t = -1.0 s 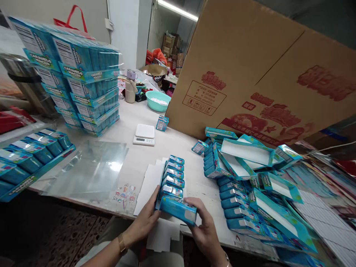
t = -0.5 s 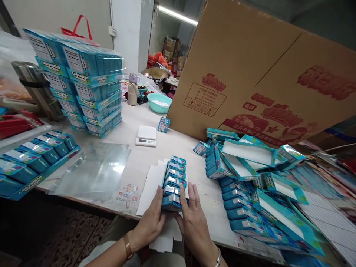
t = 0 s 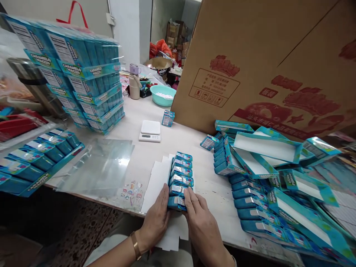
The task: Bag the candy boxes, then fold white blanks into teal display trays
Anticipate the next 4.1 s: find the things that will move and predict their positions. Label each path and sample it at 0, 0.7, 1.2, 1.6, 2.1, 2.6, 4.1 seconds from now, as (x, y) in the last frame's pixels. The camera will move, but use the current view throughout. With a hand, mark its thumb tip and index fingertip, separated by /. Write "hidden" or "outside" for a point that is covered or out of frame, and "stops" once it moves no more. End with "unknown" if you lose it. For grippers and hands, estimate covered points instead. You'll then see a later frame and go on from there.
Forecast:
teal candy box: (177, 202) (183, 200) (79, 190) (53, 194) stops
teal display tray of candy boxes: (181, 179) (180, 183) (77, 167) (74, 167) stops
pair of teal candy boxes: (168, 118) (168, 118) (168, 118) (168, 118) (170, 116) hidden (178, 164)
teal candy box: (209, 142) (209, 142) (209, 142) (209, 142) (209, 142) (209, 142) (196, 186)
empty teal display tray: (267, 148) (267, 148) (267, 148) (267, 148) (267, 148) (289, 127) (194, 193)
left hand: (168, 207)/(168, 187) (173, 200)/(170, 178) (44, 180)/(59, 168) unknown
right hand: (190, 208)/(185, 189) (189, 184)/(185, 173) unknown

